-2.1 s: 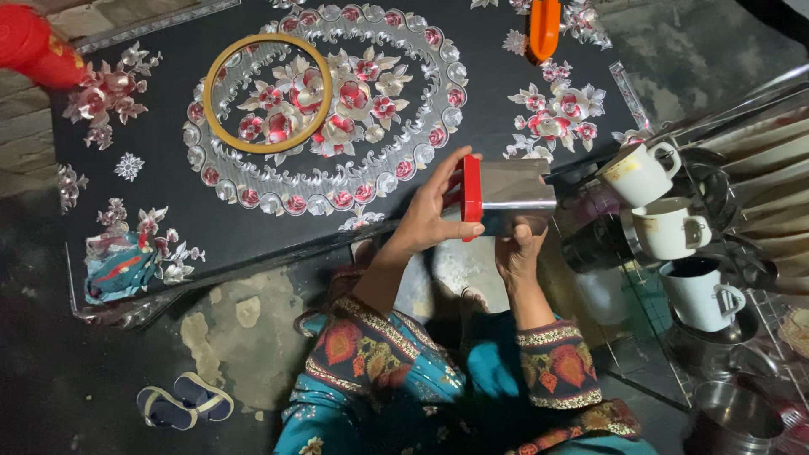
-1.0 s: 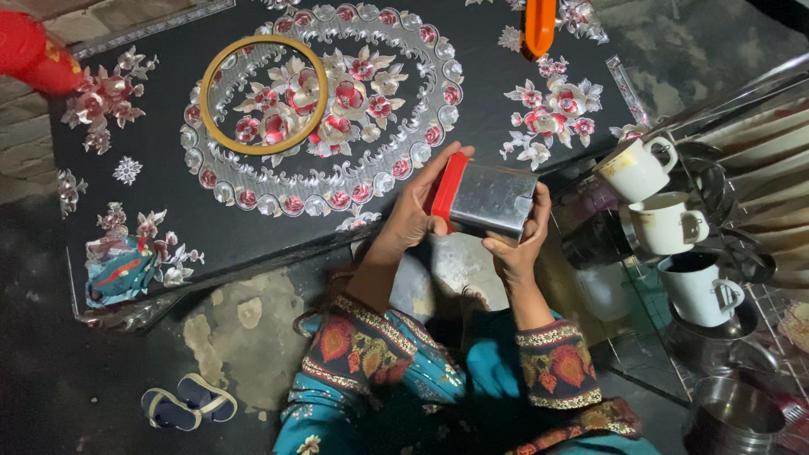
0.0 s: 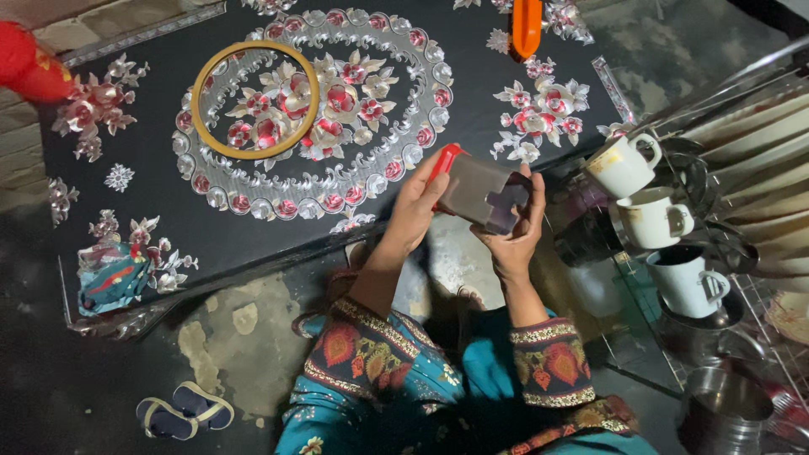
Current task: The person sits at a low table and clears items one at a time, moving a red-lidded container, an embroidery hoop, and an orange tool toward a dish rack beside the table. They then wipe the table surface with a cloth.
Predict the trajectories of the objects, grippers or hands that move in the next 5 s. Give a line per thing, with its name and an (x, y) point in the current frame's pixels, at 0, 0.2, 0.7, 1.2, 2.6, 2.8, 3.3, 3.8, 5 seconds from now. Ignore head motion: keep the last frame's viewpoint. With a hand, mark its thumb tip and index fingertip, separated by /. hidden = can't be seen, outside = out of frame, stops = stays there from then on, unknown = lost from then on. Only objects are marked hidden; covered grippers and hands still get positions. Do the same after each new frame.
steel container with red lid: (480, 191) (491, 187) (501, 186) (533, 219) (612, 293) (632, 312) (759, 445) outside outside
left hand: (445, 175)/(452, 149) (457, 176)/(458, 149) (474, 189)/(470, 164) (518, 226)/(515, 203) (606, 321)/(618, 297) (640, 357)/(655, 332) outside outside outside
right hand: (466, 230)/(536, 173) (490, 225)/(556, 175) (507, 224)/(553, 191) (546, 276)/(602, 243) (725, 385)/(691, 317) (757, 414)/(733, 346) outside outside outside

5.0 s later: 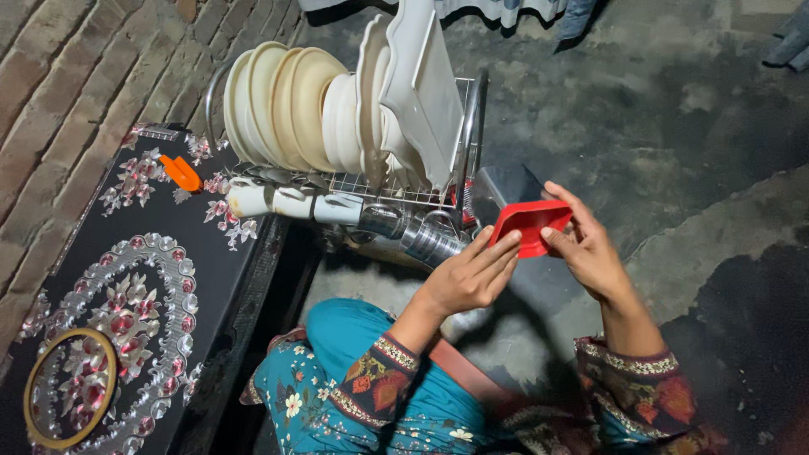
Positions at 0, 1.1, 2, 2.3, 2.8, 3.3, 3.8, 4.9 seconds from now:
steel container with red lid: (520, 215) (500, 160) (496, 155) (499, 150) stops
left hand: (502, 273)/(513, 253) (523, 228)/(525, 199) (512, 243)/(514, 212) (501, 245)/(504, 216) (480, 242)/(481, 215) (429, 228)/(428, 199) (326, 225)/(320, 196) (158, 286)/(147, 273)
right hand: (545, 232)/(551, 188) (512, 161)/(526, 130) (502, 159)/(519, 131) (497, 162)/(511, 139) (510, 145)/(526, 118) (453, 154)/(462, 118) (321, 192)/(313, 159) (142, 283)/(121, 266)

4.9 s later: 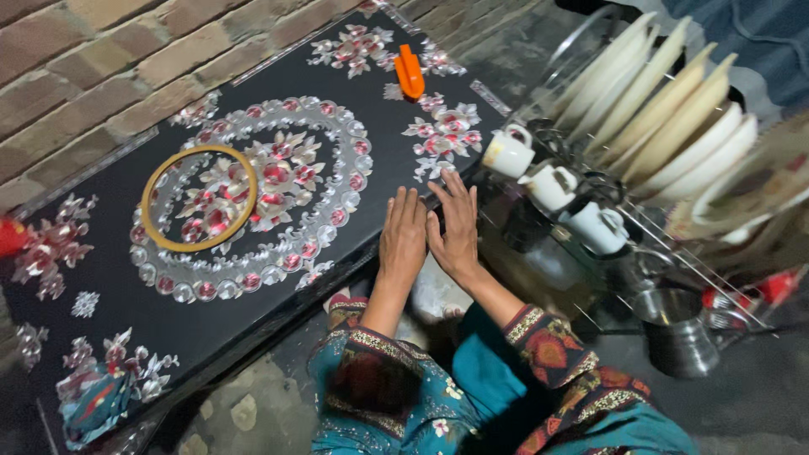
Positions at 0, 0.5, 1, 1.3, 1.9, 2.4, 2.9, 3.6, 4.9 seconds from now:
yellow and dark hoop: (198, 197) (198, 197) (198, 197) (198, 197) (198, 197) (199, 189) (208, 195) (282, 216) (310, 221)
left hand: (422, 218)/(419, 197) (345, 218)/(340, 193) (274, 219)/(266, 198) (250, 227)/(240, 210) (236, 220)/(201, 210) (241, 216)/(206, 206) (249, 216)/(215, 210) (317, 230)/(309, 221) (298, 254)/(283, 250)
right hand: (432, 213)/(431, 184) (365, 226)/(361, 200) (321, 232)/(310, 206) (294, 243)/(276, 219) (276, 245)/(254, 221) (280, 242)/(260, 218) (286, 237)/(266, 214) (322, 242)/(298, 215) (323, 239)/(315, 232)

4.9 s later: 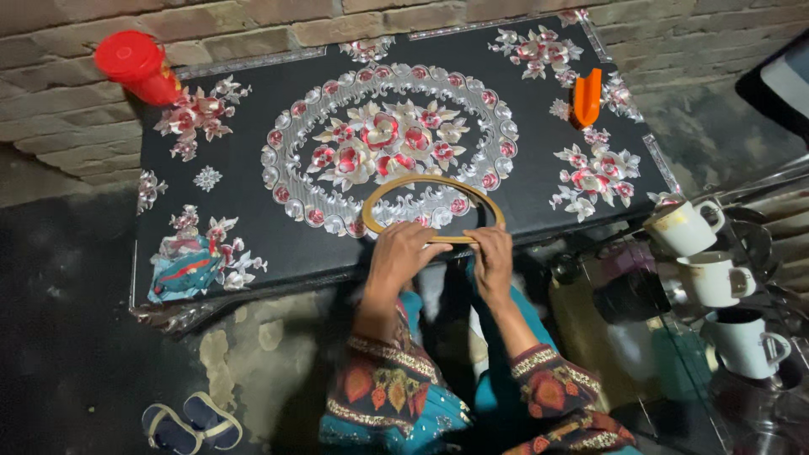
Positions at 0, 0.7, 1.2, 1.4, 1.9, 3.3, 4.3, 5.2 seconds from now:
yellow and dark hoop: (434, 209) (421, 193) (489, 174) (519, 170) (529, 159) (440, 165) (456, 177) (483, 203)
left hand: (449, 248)/(433, 237) (355, 198)/(351, 190) (433, 165)/(439, 165) (483, 151)/(484, 141) (480, 112)/(488, 125) (355, 157)/(363, 160) (376, 156)/(394, 186) (486, 159)/(469, 152)
right hand: (471, 242)/(468, 232) (496, 164)/(486, 159) (575, 198)/(566, 191) (600, 202)/(590, 193) (616, 199)/(591, 194) (513, 145)/(499, 143) (540, 155)/(526, 161) (520, 178)/(523, 171)

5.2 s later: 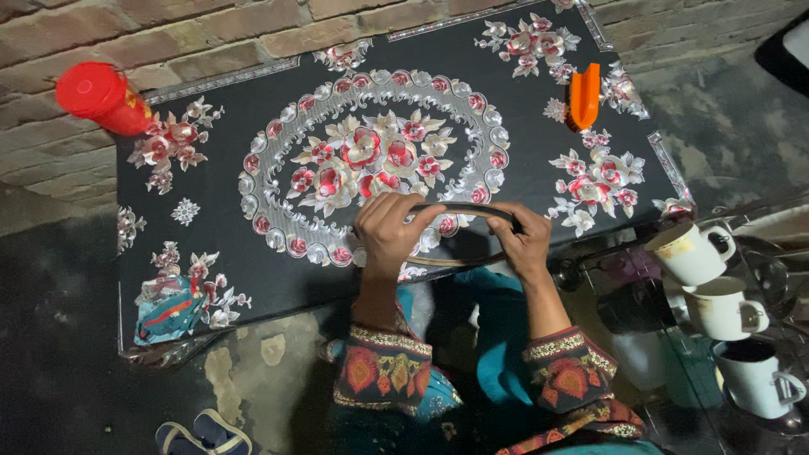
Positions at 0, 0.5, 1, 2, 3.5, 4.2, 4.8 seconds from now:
yellow and dark hoop: (455, 234) (441, 235) (451, 223) (486, 158) (421, 186) (444, 149) (430, 154)
left hand: (441, 207)/(420, 201) (471, 218)/(444, 194) (374, 192)/(373, 186) (400, 220)/(397, 188) (395, 212)/(388, 188) (399, 206)/(400, 194) (391, 203)/(393, 192)
right hand: (488, 216)/(491, 207) (486, 224)/(479, 208) (549, 207)/(531, 197) (576, 203)/(563, 196) (480, 268)/(475, 220) (442, 258)/(458, 209) (438, 265)/(432, 242)

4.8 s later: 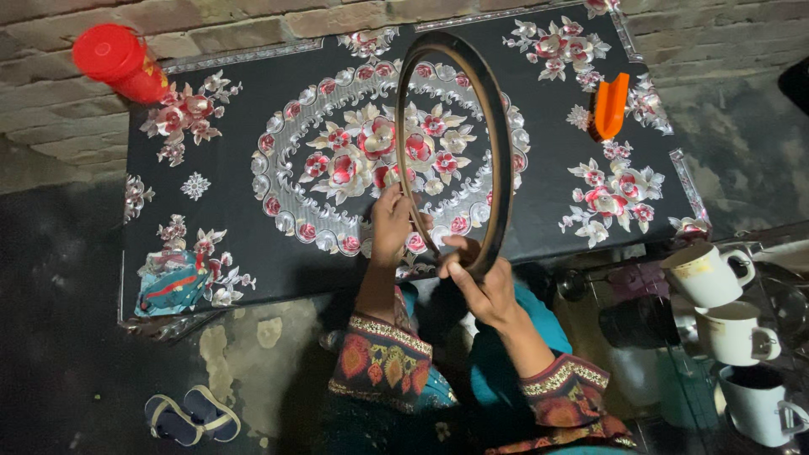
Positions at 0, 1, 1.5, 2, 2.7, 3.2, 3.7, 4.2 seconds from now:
yellow and dark hoop: (454, 152) (497, 167) (448, 164) (452, 166) (433, 147) (466, 175) (459, 163) (460, 161)
left hand: (407, 198)/(410, 187) (410, 198)/(417, 191) (418, 200)/(416, 187) (412, 191)/(410, 186) (404, 194)/(410, 198) (391, 190)/(372, 172) (386, 188)/(368, 159) (392, 192)/(371, 161)
right hand: (454, 265)/(449, 241) (460, 235)/(467, 211) (450, 281)/(444, 268) (497, 271)/(475, 249) (457, 249)/(454, 223) (536, 232)/(509, 215) (529, 214)/(550, 199) (496, 218)/(516, 187)

